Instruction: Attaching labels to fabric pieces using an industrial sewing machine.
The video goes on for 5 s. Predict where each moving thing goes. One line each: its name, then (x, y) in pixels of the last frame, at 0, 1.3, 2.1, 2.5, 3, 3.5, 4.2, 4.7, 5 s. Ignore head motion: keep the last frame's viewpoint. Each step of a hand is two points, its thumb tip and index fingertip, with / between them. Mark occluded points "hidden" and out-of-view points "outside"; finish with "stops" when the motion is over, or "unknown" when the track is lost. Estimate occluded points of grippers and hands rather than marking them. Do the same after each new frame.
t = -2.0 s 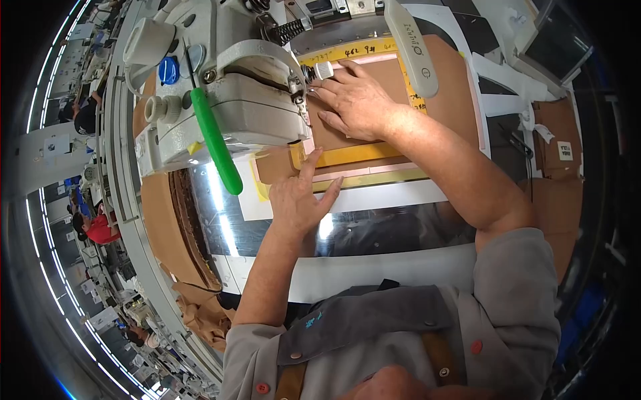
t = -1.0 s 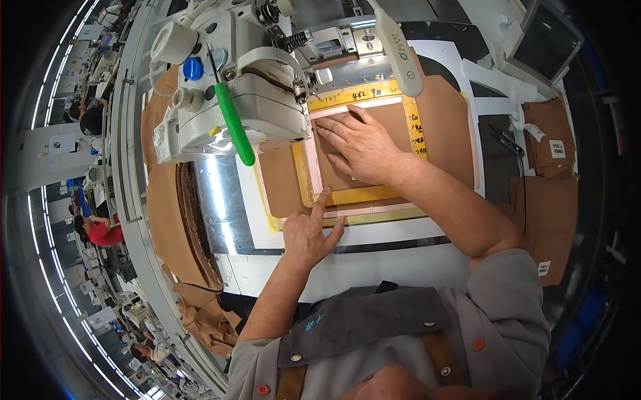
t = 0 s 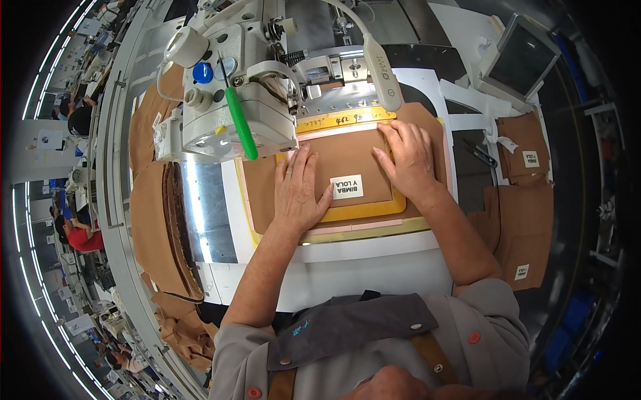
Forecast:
brown fabric panel with labeled pocket: (346, 172) (346, 171) (345, 172) (345, 173) (345, 173) (343, 172) (341, 174) (335, 172) (328, 172)
left hand: (328, 186)/(315, 155) (364, 173)/(361, 141) (365, 175)/(366, 142) (361, 175)/(361, 144) (360, 174)/(359, 144) (343, 184)/(329, 153) (336, 183)/(324, 154) (330, 184)/(316, 153) (321, 187)/(307, 155)
right hand: (378, 154)/(378, 130) (379, 134)/(383, 132) (381, 155)/(380, 132) (378, 161)/(380, 134) (375, 163)/(380, 133) (351, 179)/(349, 147) (337, 173)/(337, 142) (334, 172)/(332, 141) (331, 174)/(329, 142)

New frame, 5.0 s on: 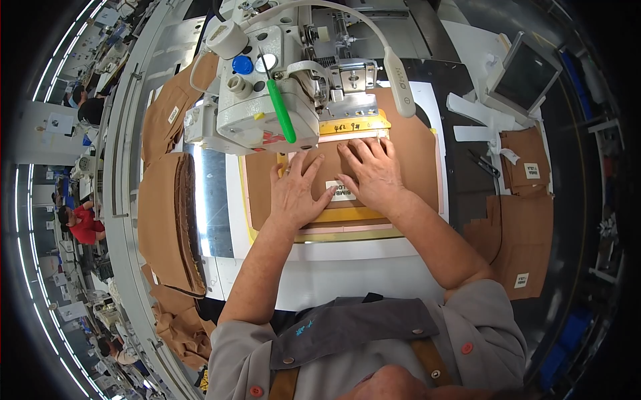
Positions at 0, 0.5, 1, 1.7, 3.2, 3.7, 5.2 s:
brown fabric panel with labeled pocket: (340, 175) (325, 175) (309, 176) (291, 176) (291, 183) (288, 183) (285, 167)
left hand: (331, 189)/(320, 157) (316, 189)/(298, 154) (310, 184)/(291, 150) (293, 182)/(274, 153) (311, 177)/(313, 156) (318, 182)/(320, 158) (314, 183)/(318, 165)
right hand: (342, 177)/(343, 146) (342, 177)/(347, 146) (332, 179)/(338, 147) (318, 178)/(318, 151) (333, 206)/(328, 203) (330, 212)/(324, 206) (328, 192)/(323, 181)

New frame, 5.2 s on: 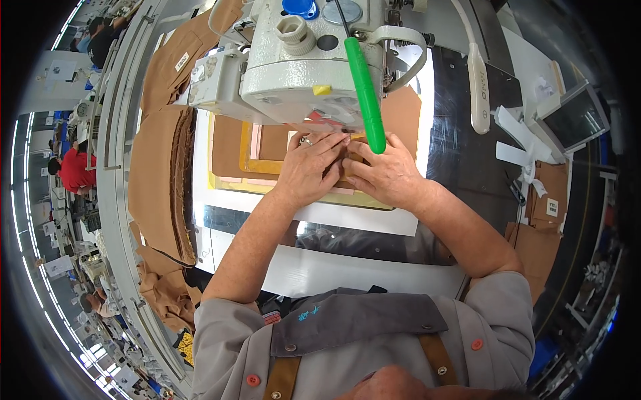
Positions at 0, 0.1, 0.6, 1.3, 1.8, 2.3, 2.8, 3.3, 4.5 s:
brown fabric panel with labeled pocket: (306, 138) (306, 135) (282, 130) (327, 141) (318, 128) (356, 99) (382, 92) (388, 93) (371, 185)
left hand: (337, 165)/(346, 145) (337, 163)/(345, 140) (341, 162)/(343, 138) (331, 165)/(329, 136) (305, 190)/(283, 157) (296, 181)/(265, 150) (295, 178)/(273, 146) (301, 173)/(279, 142) (286, 226)/(274, 222)
right hand: (352, 178)/(350, 165) (354, 176)/(351, 162) (359, 156)/(363, 139) (360, 141)/(365, 123) (358, 143)/(362, 121) (394, 130)/(409, 99) (452, 137)/(474, 114) (451, 137)/(467, 117) (445, 231)/(461, 214)

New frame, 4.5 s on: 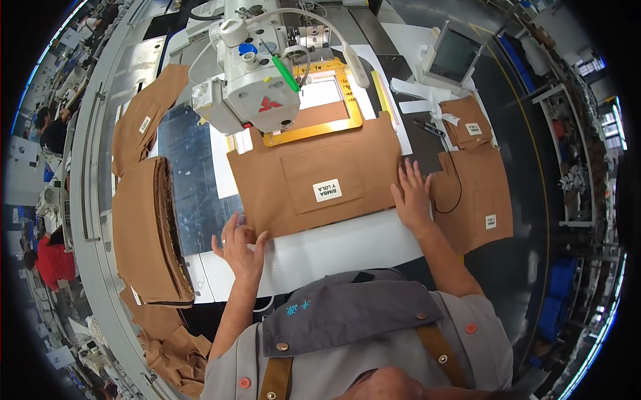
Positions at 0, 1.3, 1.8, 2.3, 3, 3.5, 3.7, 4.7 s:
brown fabric panel with labeled pocket: (319, 175) (320, 187) (320, 187) (310, 183) (464, 206) (468, 205) (473, 204) (477, 205)
white strip: (415, 106) (415, 106) (415, 106) (415, 106) (415, 106) (415, 106) (415, 106) (399, 110)
left hand: (264, 232)/(253, 232) (288, 252)/(267, 225) (253, 235)/(226, 224) (253, 229)/(249, 234) (436, 250)/(448, 230) (414, 229)/(419, 219) (373, 228)/(375, 222) (327, 233)/(327, 227)
right hand: (393, 187)/(399, 170) (390, 203)/(405, 176) (393, 201)/(404, 175) (379, 196)/(384, 188) (517, 224)/(519, 222) (480, 209)/(489, 199) (456, 200)/(462, 186) (402, 110)/(402, 111)

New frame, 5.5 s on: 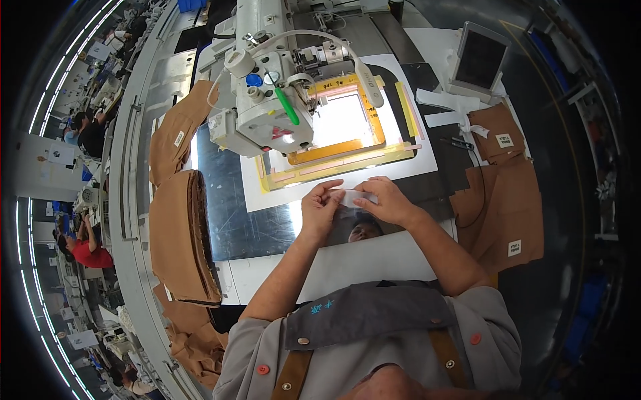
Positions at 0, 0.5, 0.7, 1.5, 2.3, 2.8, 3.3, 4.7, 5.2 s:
white strip: (355, 198) (342, 168) (348, 159) (348, 159) (343, 162) (342, 161) (342, 163) hidden hidden
left hand: (341, 193)/(340, 184) (318, 187)/(310, 172) (339, 197)/(323, 167) (345, 196)/(324, 160) (345, 192)/(322, 158) (344, 191)/(320, 158) (344, 191)/(320, 158) (188, 203)/(184, 206) (182, 207)/(183, 209)
right hand: (357, 198)/(359, 190) (370, 159)/(375, 156) (373, 161)/(378, 149) (365, 178)/(366, 150) (361, 181)/(363, 148) (360, 183)/(365, 151) (352, 180)/(361, 144) (379, 150)/(399, 128) (380, 151)/(398, 128)

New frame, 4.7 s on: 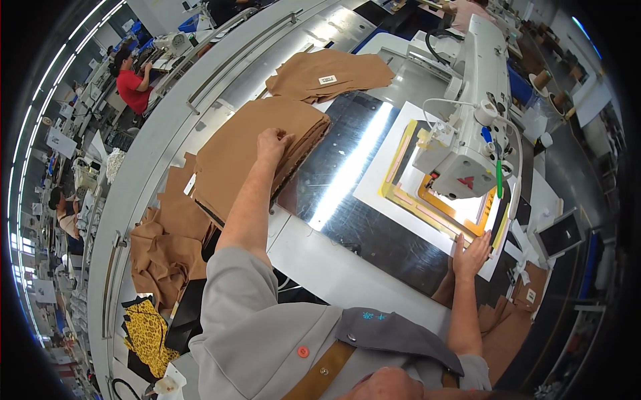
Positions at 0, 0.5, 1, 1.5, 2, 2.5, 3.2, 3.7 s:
plain brown fabric panel: (250, 155) (250, 157) (375, 231) (414, 259) (407, 268) (418, 265) (428, 236) (443, 200)
left hand: (290, 134)/(282, 132) (280, 132)/(277, 133) (396, 288)/(397, 285) (401, 222)/(401, 200) (392, 220)/(392, 206) (399, 212)/(395, 197) (397, 164)/(396, 154) (359, 150)/(359, 140)
right hand: (461, 236)/(483, 233) (461, 237)/(483, 232) (465, 245)/(479, 237) (452, 267)/(473, 253) (447, 260)/(459, 251) (463, 250)/(468, 252) (483, 210)/(483, 213) (502, 169)/(504, 167)

